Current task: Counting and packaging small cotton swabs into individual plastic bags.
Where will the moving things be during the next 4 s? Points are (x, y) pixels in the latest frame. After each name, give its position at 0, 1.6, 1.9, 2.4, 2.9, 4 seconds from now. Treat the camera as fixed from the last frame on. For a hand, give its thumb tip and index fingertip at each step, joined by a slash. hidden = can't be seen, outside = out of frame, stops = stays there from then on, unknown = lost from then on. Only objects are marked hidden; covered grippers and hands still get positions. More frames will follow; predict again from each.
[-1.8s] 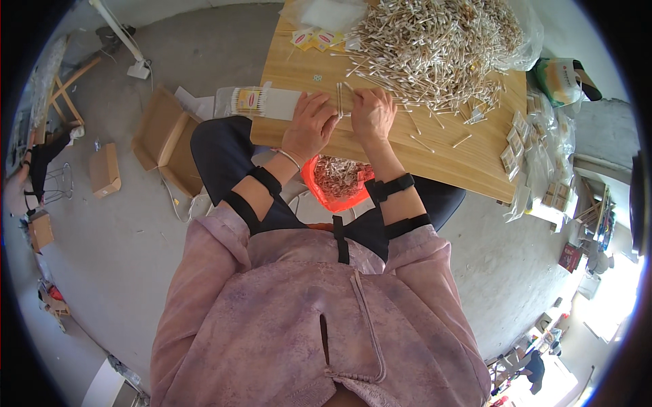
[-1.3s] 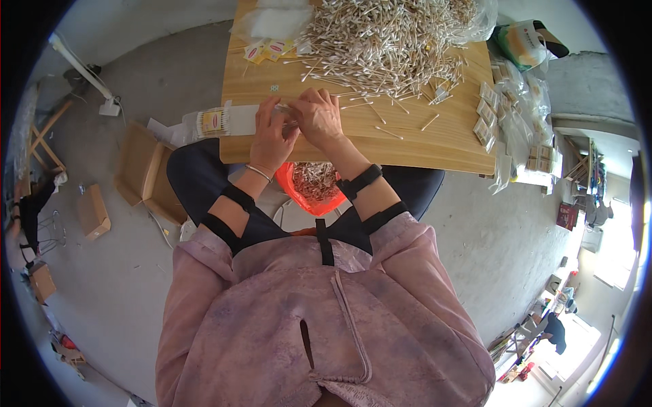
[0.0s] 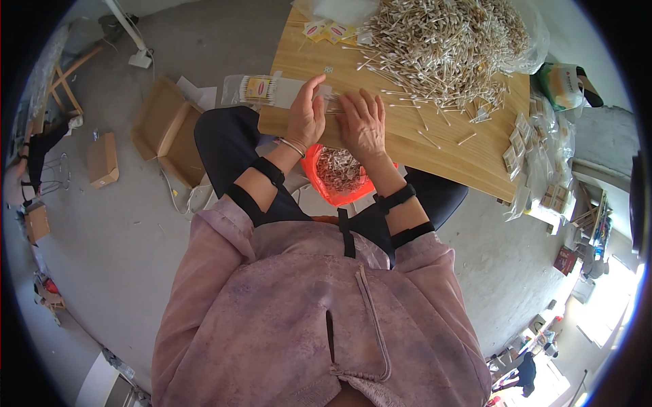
right hand: (339, 120)/(345, 94) (352, 108)/(361, 86) (361, 97)/(362, 83) (384, 107)/(383, 85) (371, 93)/(370, 87) (372, 98)/(373, 93)

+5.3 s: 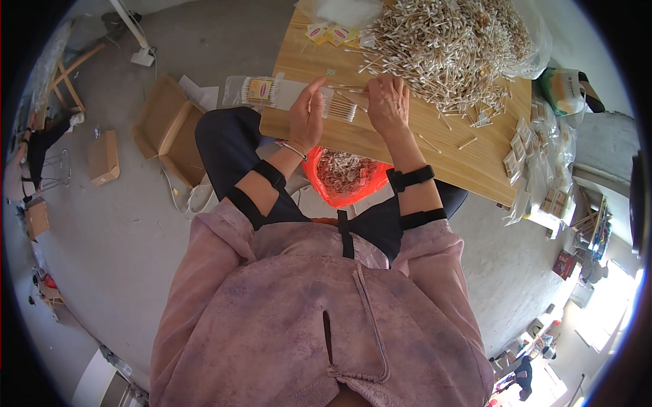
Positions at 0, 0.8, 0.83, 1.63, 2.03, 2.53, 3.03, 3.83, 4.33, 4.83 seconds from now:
single cotton swab: hidden hidden hidden hidden hidden hidden hidden (406, 105) (406, 105) (394, 99)
left hand: (319, 94)/(323, 81) (319, 94)/(323, 81) (319, 94)/(323, 82) (321, 96)/(324, 79) (321, 96)/(325, 80) (327, 98)/(328, 82) (341, 109)/(341, 91) (326, 98)/(328, 80) (319, 97)/(323, 82) (325, 97)/(327, 85)
right hand: (368, 93)/(368, 90) (359, 102)/(360, 95) (361, 102)/(364, 94) (356, 93)/(355, 79) (352, 93)/(347, 84) (373, 108)/(372, 93) (399, 109)/(401, 99) (365, 95)/(357, 79) (359, 100)/(367, 88) (401, 103)/(403, 99)

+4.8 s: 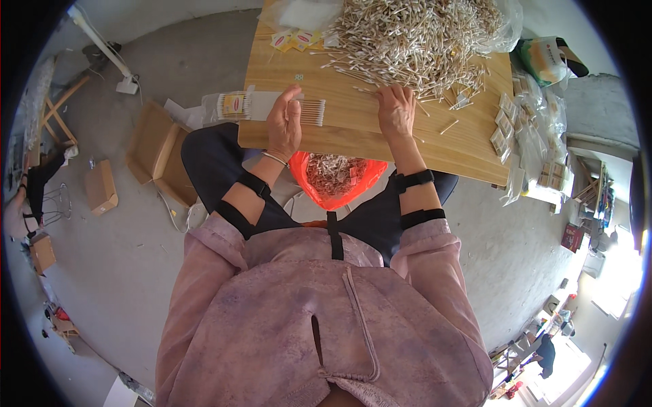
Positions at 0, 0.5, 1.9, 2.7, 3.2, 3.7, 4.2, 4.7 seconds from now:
single cotton swab: (366, 94) (352, 91) (352, 104) (358, 104) (354, 113) (352, 111) (356, 111) (377, 110)
left hand: (297, 102)/(298, 91) (327, 98)/(320, 87) (339, 91)/(348, 85) (332, 103)/(338, 105) (351, 100)/(354, 99) (343, 99)/(352, 107) (348, 95)/(354, 103) (354, 154)/(346, 143)
right hand: (377, 97)/(378, 92) (354, 92)/(352, 92) (349, 112)/(350, 110) (359, 112)/(352, 114) (353, 117)/(351, 117) (350, 117)/(349, 118) (356, 116)/(350, 118) (375, 114)/(372, 117)

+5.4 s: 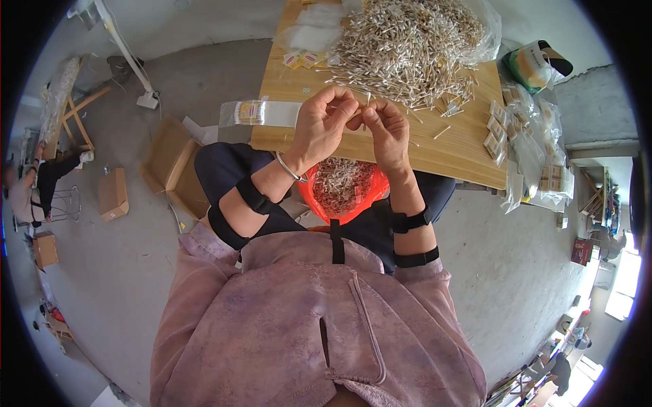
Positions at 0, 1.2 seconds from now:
right hand: (364, 109)/(363, 112) (359, 115)/(351, 118)

